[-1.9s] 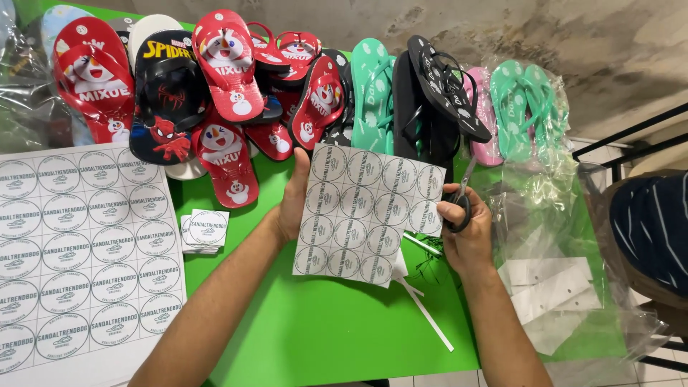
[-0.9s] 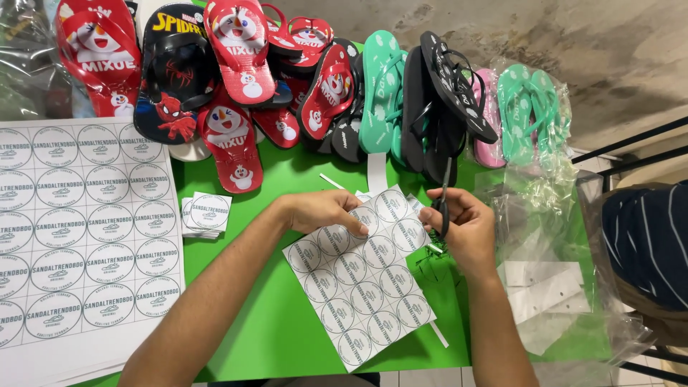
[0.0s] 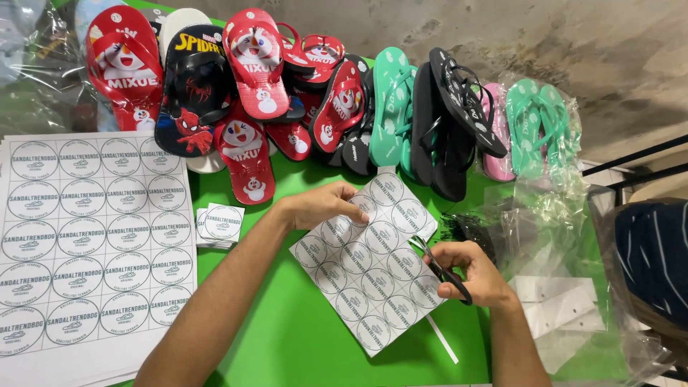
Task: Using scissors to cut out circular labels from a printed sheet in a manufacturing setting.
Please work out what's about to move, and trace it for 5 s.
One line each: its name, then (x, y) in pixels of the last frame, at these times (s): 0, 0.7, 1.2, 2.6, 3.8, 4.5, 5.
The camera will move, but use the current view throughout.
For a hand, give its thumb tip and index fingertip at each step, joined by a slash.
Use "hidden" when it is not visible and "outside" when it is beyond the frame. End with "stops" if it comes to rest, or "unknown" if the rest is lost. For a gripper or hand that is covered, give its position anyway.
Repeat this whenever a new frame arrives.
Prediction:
right hand: (434, 291)/(424, 269) (419, 282)/(412, 272) (413, 278)/(408, 265) (414, 272)/(408, 260) stops

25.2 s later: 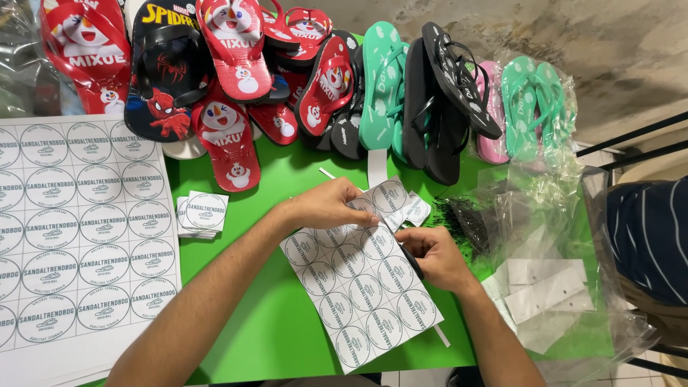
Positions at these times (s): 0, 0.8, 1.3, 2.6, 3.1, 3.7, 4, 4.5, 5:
left hand: (371, 222)/(357, 229) (370, 221)/(356, 228) (373, 217)/(348, 226) (373, 221)/(353, 231) (374, 215)/(356, 227) (376, 214)/(362, 228) (374, 215)/(360, 228) (374, 211)/(362, 226) (376, 210)/(372, 227)

